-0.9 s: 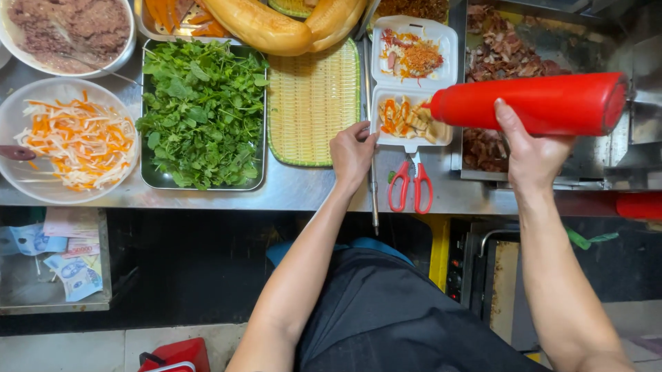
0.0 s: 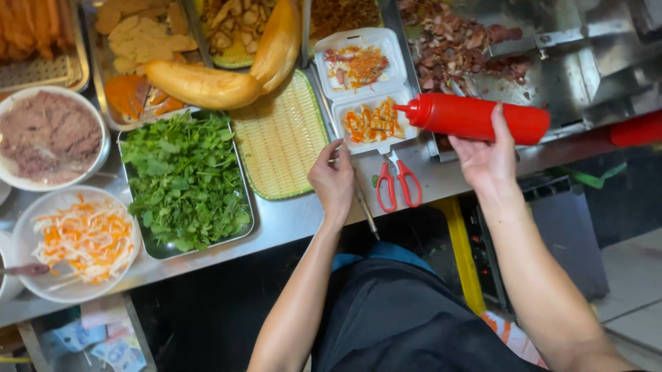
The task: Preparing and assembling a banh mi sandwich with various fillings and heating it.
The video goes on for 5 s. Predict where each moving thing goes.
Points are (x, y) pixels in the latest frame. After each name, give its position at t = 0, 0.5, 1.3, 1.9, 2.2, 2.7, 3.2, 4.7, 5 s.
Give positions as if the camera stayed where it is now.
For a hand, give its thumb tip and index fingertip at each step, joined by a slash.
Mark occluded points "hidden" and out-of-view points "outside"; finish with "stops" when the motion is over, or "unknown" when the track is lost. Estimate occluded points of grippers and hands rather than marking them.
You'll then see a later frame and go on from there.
red squeeze bottle: (476, 118) (556, 146) (602, 135) (612, 141) stops
red squeeze bottle: (637, 130) (637, 130) (646, 121) (567, 116) (472, 80) (442, 91) (451, 74) (485, 61) (434, 61)
left hand: (349, 151)/(347, 141) (633, 176)/(599, 132) (657, 170)/(644, 107) (425, 171)/(421, 154) (347, 178)/(345, 170) (335, 167)/(335, 160) (328, 171)/(327, 163) stops
right hand: (502, 103)/(486, 117) (614, 172)/(564, 173) outside (617, 135)/(636, 104) (445, 110)/(459, 82) (395, 110)/(411, 91) (400, 92)/(420, 67) (441, 67)/(466, 40) (398, 70)/(415, 46)

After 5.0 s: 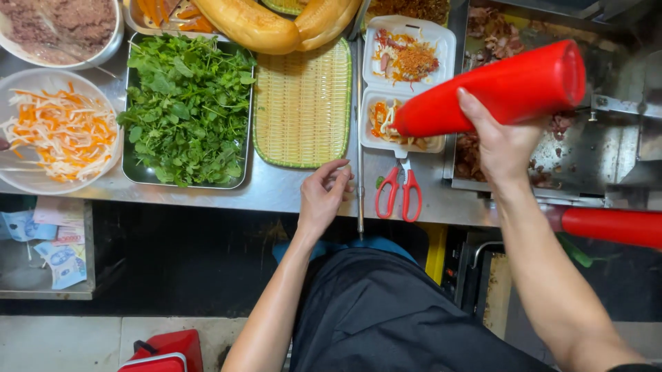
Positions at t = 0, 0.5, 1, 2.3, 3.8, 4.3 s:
red squeeze bottle: (491, 92) (492, 119) (568, 231) (631, 229) stops
white foam clamshell food box: (407, 85) (407, 85) (407, 85) (407, 85) (436, 108) (430, 108)
left hand: (348, 173)/(348, 164) (396, 168)/(396, 158) (602, 283)/(605, 221) (425, 166)/(414, 158) (427, 122)/(419, 112) (419, 123)/(419, 111)
right hand: (470, 96)/(499, 76) (517, 111)/(501, 115) (523, 265)/(560, 251) (622, 244)/(639, 245) (442, 162)/(443, 133) (432, 159)/(433, 136)

